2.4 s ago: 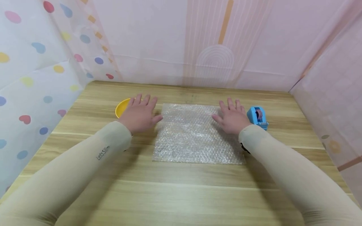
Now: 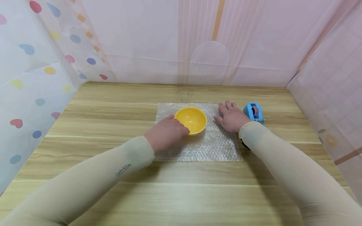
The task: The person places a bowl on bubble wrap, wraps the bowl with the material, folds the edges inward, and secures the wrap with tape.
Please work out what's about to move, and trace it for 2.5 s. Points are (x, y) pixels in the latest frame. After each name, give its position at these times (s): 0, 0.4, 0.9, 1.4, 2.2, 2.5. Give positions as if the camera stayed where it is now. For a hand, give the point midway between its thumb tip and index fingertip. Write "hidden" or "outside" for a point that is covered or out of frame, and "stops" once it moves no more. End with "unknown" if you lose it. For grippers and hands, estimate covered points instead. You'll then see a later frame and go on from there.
left hand: (173, 135) (180, 138) stops
right hand: (209, 110) (209, 109) (209, 110) (209, 109) (212, 104) (216, 102)

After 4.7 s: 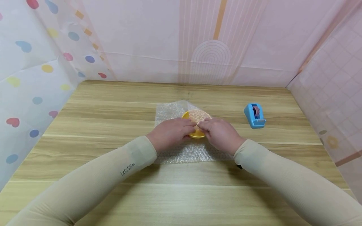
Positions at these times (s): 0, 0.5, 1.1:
right hand: (190, 128) (192, 128) (196, 120)

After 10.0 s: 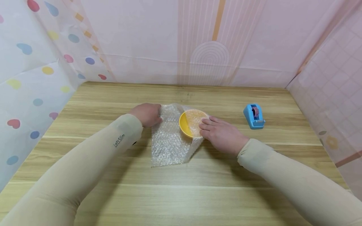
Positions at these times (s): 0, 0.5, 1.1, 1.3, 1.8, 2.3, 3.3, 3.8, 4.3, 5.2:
left hand: (152, 119) (151, 120) (151, 120) (151, 119) (154, 110) (155, 105) (159, 107) (167, 106) (176, 111) (183, 123)

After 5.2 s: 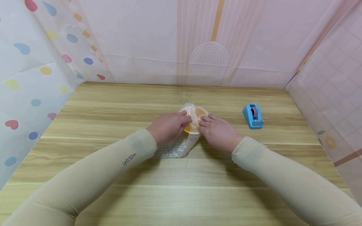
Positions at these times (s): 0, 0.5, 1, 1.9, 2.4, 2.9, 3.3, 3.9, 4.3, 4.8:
left hand: (182, 123) (182, 126) (184, 129) (185, 129) (179, 129) (179, 131) (179, 130) (175, 114) (163, 125) (156, 137)
right hand: (193, 130) (192, 129) (192, 124) (192, 129) (191, 129) (186, 129) (184, 129) (185, 130) (186, 129) (189, 129)

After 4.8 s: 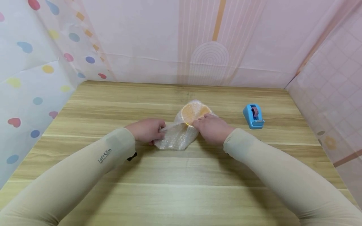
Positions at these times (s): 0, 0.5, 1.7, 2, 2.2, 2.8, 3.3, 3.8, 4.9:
clear bubble wrap sheet: (185, 126) (185, 125) (194, 120) (194, 120) (194, 120) (195, 118) stops
left hand: (157, 136) (153, 138) (172, 116) (173, 116) (175, 121) (180, 128) (182, 122) stops
right hand: (190, 129) (189, 128) (190, 130) (192, 130) (192, 130) (194, 121) (198, 118) stops

